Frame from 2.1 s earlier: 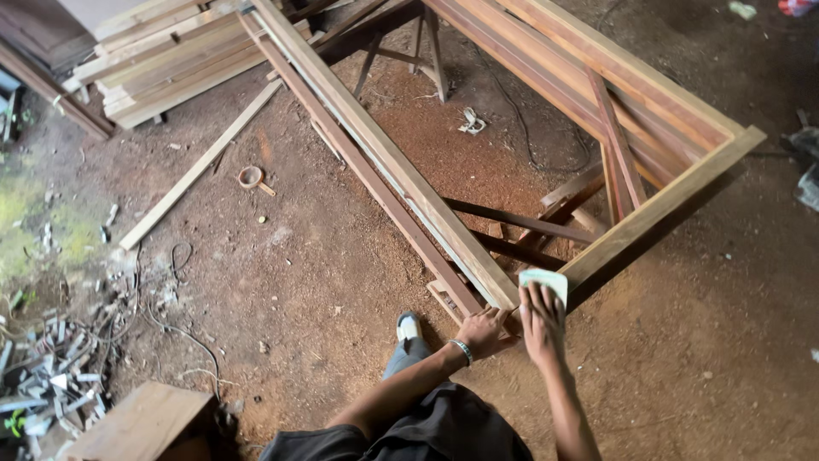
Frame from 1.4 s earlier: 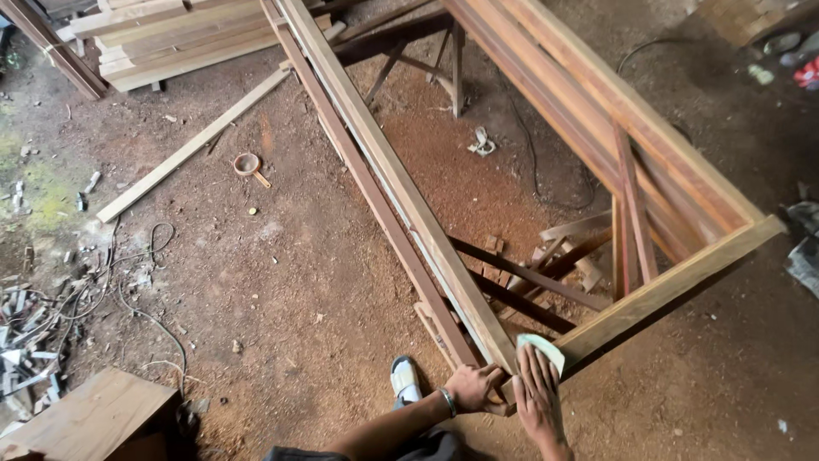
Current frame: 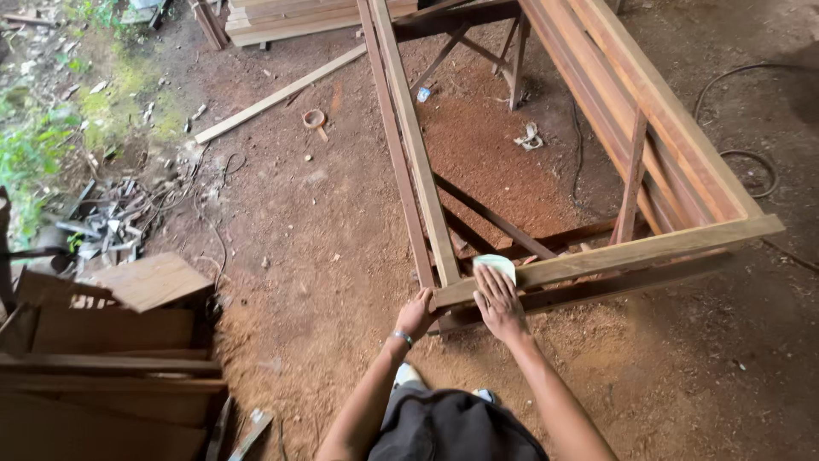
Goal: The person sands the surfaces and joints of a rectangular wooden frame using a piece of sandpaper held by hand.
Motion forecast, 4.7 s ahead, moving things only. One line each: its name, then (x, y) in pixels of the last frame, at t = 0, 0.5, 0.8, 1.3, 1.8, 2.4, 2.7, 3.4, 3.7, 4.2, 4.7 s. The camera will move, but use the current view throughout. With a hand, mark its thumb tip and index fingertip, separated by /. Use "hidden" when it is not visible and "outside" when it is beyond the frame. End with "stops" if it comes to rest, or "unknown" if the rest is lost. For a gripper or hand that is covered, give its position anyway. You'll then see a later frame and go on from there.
pale green sandpaper: (495, 269) (514, 279) (491, 274) (511, 269) (557, 254) (551, 245) (537, 251) (531, 254) (538, 245) (525, 257) (547, 255)
left hand: (447, 308)/(434, 291) (452, 312)/(441, 295) (454, 318)/(442, 300) (453, 318)/(440, 303) (482, 308)/(449, 277) (492, 291)/(484, 266) (507, 291)/(491, 258) (501, 289)/(490, 260) (501, 293)/(490, 265) (509, 297)/(487, 273) (501, 295)/(494, 272)
right hand: (476, 293)/(479, 267) (490, 300)/(494, 275) (467, 288)/(476, 266) (488, 283)/(492, 267) (537, 265)/(535, 253) (526, 253)/(532, 244) (526, 272)/(524, 253) (518, 279)/(516, 255) (515, 260)/(516, 246) (518, 283)/(513, 260) (541, 284)/(533, 259)

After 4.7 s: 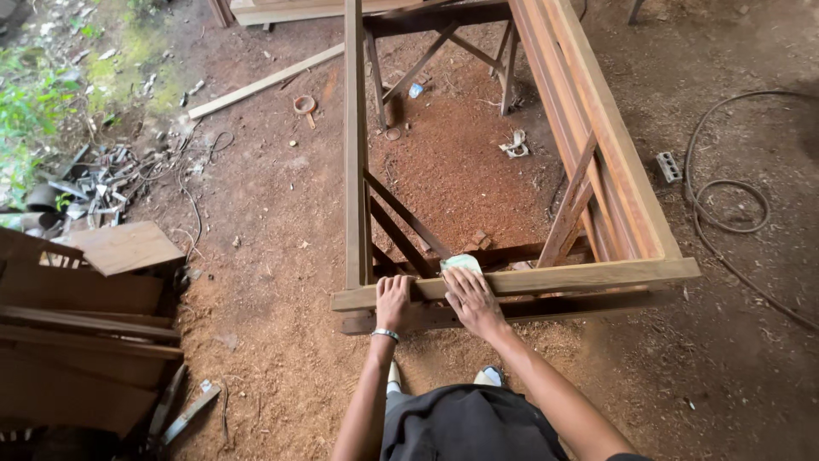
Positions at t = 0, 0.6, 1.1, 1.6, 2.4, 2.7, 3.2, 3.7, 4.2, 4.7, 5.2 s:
pale green sandpaper: (461, 268) (463, 263) (471, 269) (476, 267) (548, 259) (520, 258) (561, 254) (585, 252) (574, 261) (566, 266) (619, 268)
left hand: (414, 301)/(410, 277) (426, 300)/(407, 275) (438, 302)/(423, 273) (425, 294)/(428, 274) (454, 303)/(430, 270) (489, 295)/(468, 255) (489, 294)/(474, 263) (495, 296)/(478, 264) (495, 296)/(480, 268) stops
right hand: (449, 295)/(448, 270) (449, 289)/(448, 265) (458, 300)/(459, 274) (460, 288)/(463, 265) (530, 283)/(530, 261) (507, 283)/(507, 261) (537, 275)/(542, 254) (564, 269)/(567, 250) (565, 286)/(561, 262) (550, 291)/(553, 267) (600, 287)/(604, 264)

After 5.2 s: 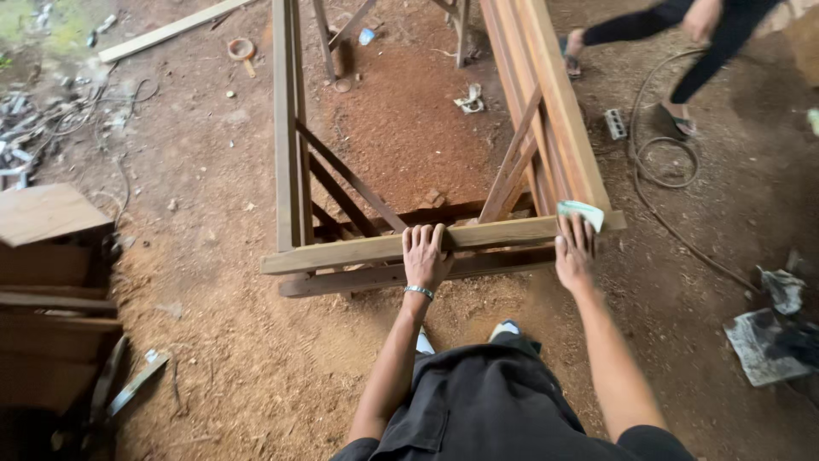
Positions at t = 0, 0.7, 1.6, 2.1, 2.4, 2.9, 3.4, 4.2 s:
pale green sandpaper: (581, 215) (578, 177) (569, 165) (544, 122) (530, 128) (524, 155) (522, 154) (526, 136)
left hand: (453, 253)/(441, 225) (514, 220)/(509, 185) (537, 211)/(525, 181) (528, 207)/(519, 176) (513, 193)/(505, 170) (571, 183)/(537, 201) (569, 190)/(528, 205) (571, 186)/(519, 208)
right hand: (562, 235)/(567, 211) (561, 203)/(564, 180) (564, 191)/(557, 170) (543, 145)/(531, 131) (538, 151)/(519, 140) (543, 174)/(517, 169) (538, 175)/(514, 168) (547, 153)/(521, 150)

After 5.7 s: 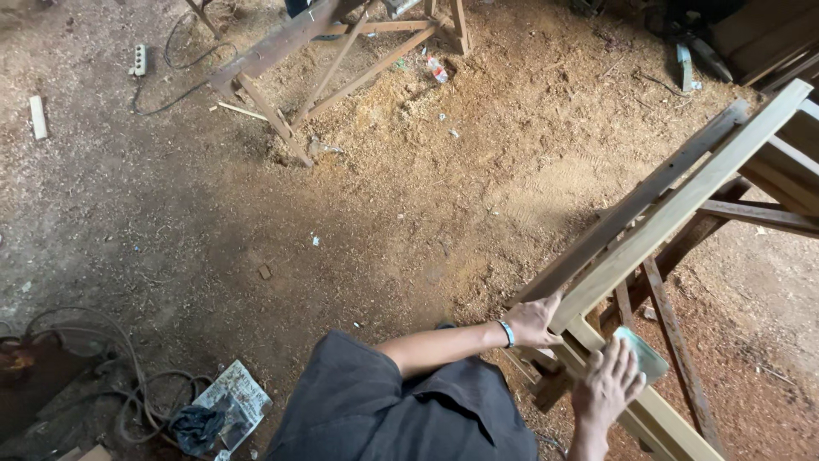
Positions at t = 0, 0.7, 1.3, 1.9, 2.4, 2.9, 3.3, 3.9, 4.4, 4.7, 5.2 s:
pale green sandpaper: (639, 355) (610, 379) (634, 412) (638, 418) (638, 425) (696, 458) outside outside outside (691, 449) (643, 419)
left hand: (564, 343)/(558, 285) (531, 354)/(534, 293) (521, 344)/(529, 288) (519, 341)/(525, 292) (514, 342)/(520, 293) (595, 405)/(609, 354) (609, 415)/(607, 365) (610, 374)/(583, 354) (623, 374)/(599, 359) (624, 381)/(603, 364) (559, 363)/(563, 300)
right hand: (598, 353)/(618, 339) (574, 374)/(597, 360) (591, 405)/(619, 393) (600, 419)/(623, 405) (599, 421)/(620, 405) (659, 442)/(677, 433) outside outside (668, 456)/(697, 444) (644, 434)/(675, 420) (599, 403)/(633, 394)

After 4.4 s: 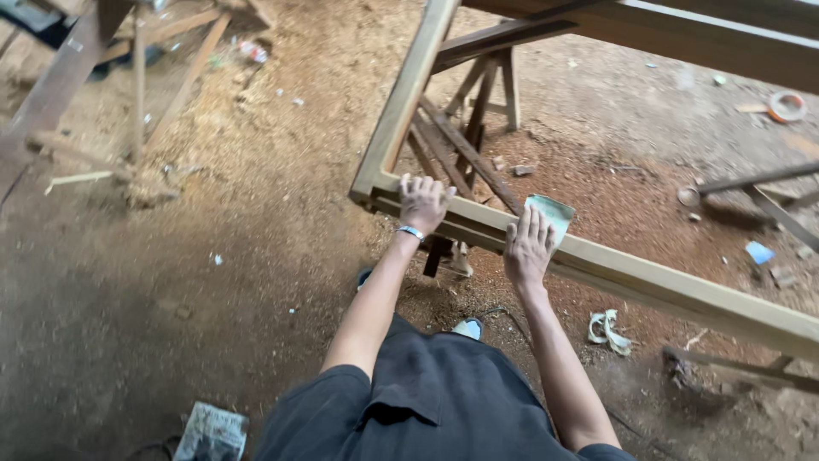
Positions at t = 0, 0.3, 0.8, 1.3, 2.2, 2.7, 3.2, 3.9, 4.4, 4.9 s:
pale green sandpaper: (548, 218) (523, 211) (480, 210) (426, 200) (408, 191) (471, 212) (551, 228) (593, 239) (578, 238) (607, 249)
left hand: (452, 187)/(440, 192) (455, 191)/(443, 193) (404, 209)/(378, 157) (387, 215)/(374, 173) (394, 218)/(375, 183) (383, 228)/(362, 180) (466, 245)/(466, 191) (472, 238)/(477, 204) stops
right hand: (512, 226)/(529, 207) (488, 221)/(506, 199) (446, 220)/(468, 198) (395, 207)/(418, 187) (386, 210)/(397, 186) (444, 229)/(457, 207) (517, 228)/(535, 217) (573, 244)/(579, 231) (550, 246)/(564, 230) (577, 242)/(590, 235)

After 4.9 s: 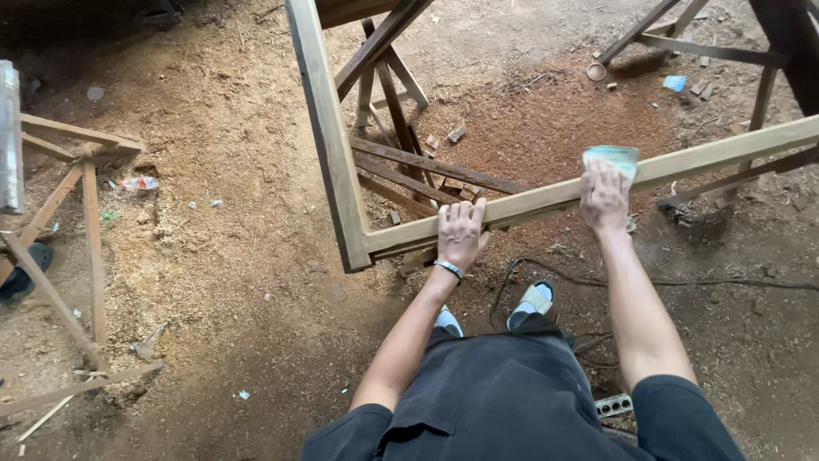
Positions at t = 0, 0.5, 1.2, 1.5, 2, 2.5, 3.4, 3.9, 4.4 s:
pale green sandpaper: (610, 164) (631, 155) (661, 145) (646, 145) (659, 141) (641, 141) (697, 113) (705, 114) (734, 108)
left hand: (489, 230)/(481, 197) (509, 218)/(468, 203) (549, 212)/(530, 186) (543, 213)/(529, 184) (552, 210)/(530, 184) (560, 205)/(536, 181) (642, 164)/(603, 150) (638, 162)/(602, 151) (634, 164)/(595, 153)
right hand: (582, 173)/(586, 161) (608, 179)/(609, 158) (644, 152)/(632, 148) (638, 173)/(624, 155) (651, 168)/(639, 149) (635, 164)/(622, 148) (682, 117)/(679, 137) (694, 124)/(680, 115) (718, 131)/(710, 112)

